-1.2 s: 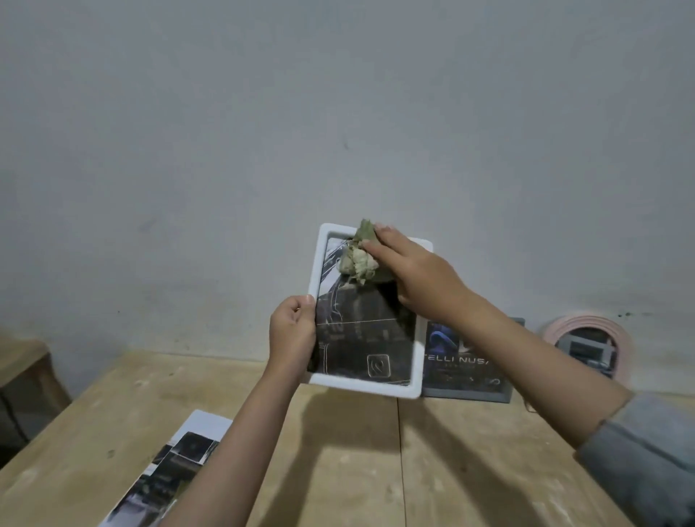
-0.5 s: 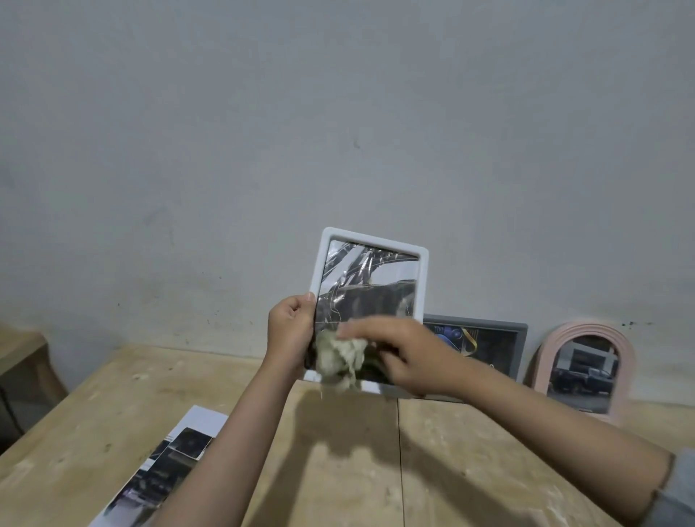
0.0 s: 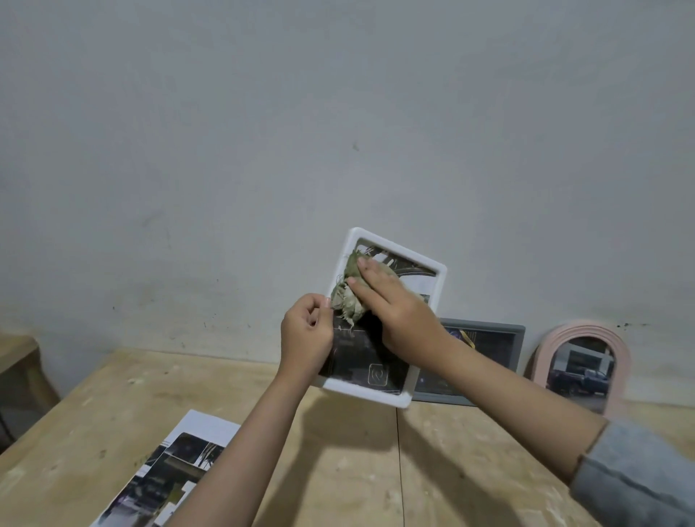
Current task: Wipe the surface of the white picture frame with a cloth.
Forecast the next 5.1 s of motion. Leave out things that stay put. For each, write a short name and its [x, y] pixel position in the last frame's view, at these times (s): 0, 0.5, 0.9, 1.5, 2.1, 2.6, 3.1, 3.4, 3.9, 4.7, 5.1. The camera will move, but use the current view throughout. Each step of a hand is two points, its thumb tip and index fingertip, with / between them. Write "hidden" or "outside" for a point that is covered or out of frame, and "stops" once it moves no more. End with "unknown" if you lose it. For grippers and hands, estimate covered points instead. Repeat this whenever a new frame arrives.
white picture frame: [378, 318] [379, 315] [375, 325] [371, 322] [398, 355] [356, 337] [373, 337] [350, 328] [338, 316] [372, 310] [383, 322]
pale green cloth: [351, 293] [325, 395] [369, 299] [324, 410] [358, 274] [412, 284] [410, 277] [391, 326] [397, 369] [401, 395] [439, 372]
left hand: [326, 300]/[331, 316] [322, 295]/[329, 312] [320, 307]/[328, 322] [315, 308]/[323, 318] [336, 331]/[342, 347] [299, 325]/[306, 337] [312, 322]/[318, 348] [292, 319]/[300, 341] [285, 315]/[294, 325] [333, 326]/[341, 338] [345, 332]/[354, 343]
right hand: [390, 305]/[359, 274] [370, 390]/[323, 379] [401, 310]/[372, 285] [370, 401]/[320, 389] [409, 274]/[362, 259] [451, 285]/[419, 278] [452, 310]/[416, 270] [427, 349]/[396, 325] [426, 367]/[390, 348] [410, 395]/[388, 371] [423, 362]/[414, 338]

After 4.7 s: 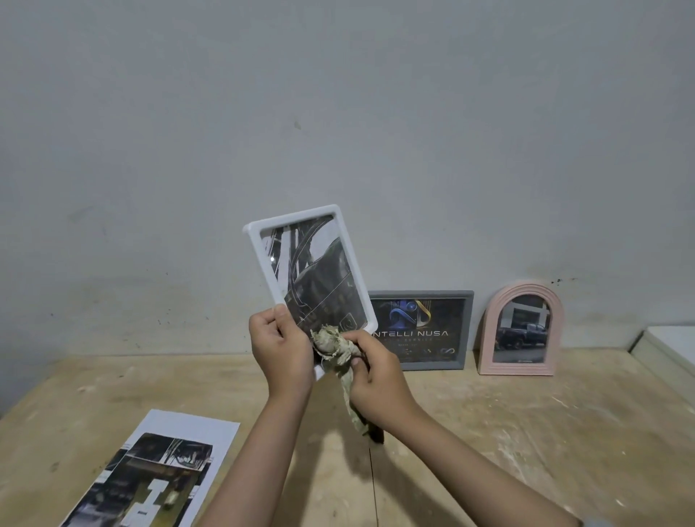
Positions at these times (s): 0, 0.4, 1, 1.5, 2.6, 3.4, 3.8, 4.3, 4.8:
white picture frame: [314, 284] [327, 295] [362, 325] [359, 349] [278, 350] [209, 391] [228, 392] [368, 424] [573, 425]
pale green cloth: [341, 359] [371, 332] [314, 277] [308, 352] [331, 402] [280, 380] [303, 375] stops
left hand: [277, 303]/[284, 313] [290, 308]/[298, 317] [310, 311]/[320, 311] [287, 317]/[324, 329] [230, 347]/[233, 349] [161, 395]/[163, 395] [185, 394]/[188, 390] [321, 414]/[329, 418] [527, 395]/[535, 400]
right hand: [358, 361]/[335, 341] [366, 327]/[356, 306] [354, 312]/[320, 266] [351, 376]/[306, 341] [344, 390]/[320, 393] [298, 389]/[280, 373] [280, 367]/[272, 372] [405, 394]/[404, 406] [621, 419]/[613, 419]

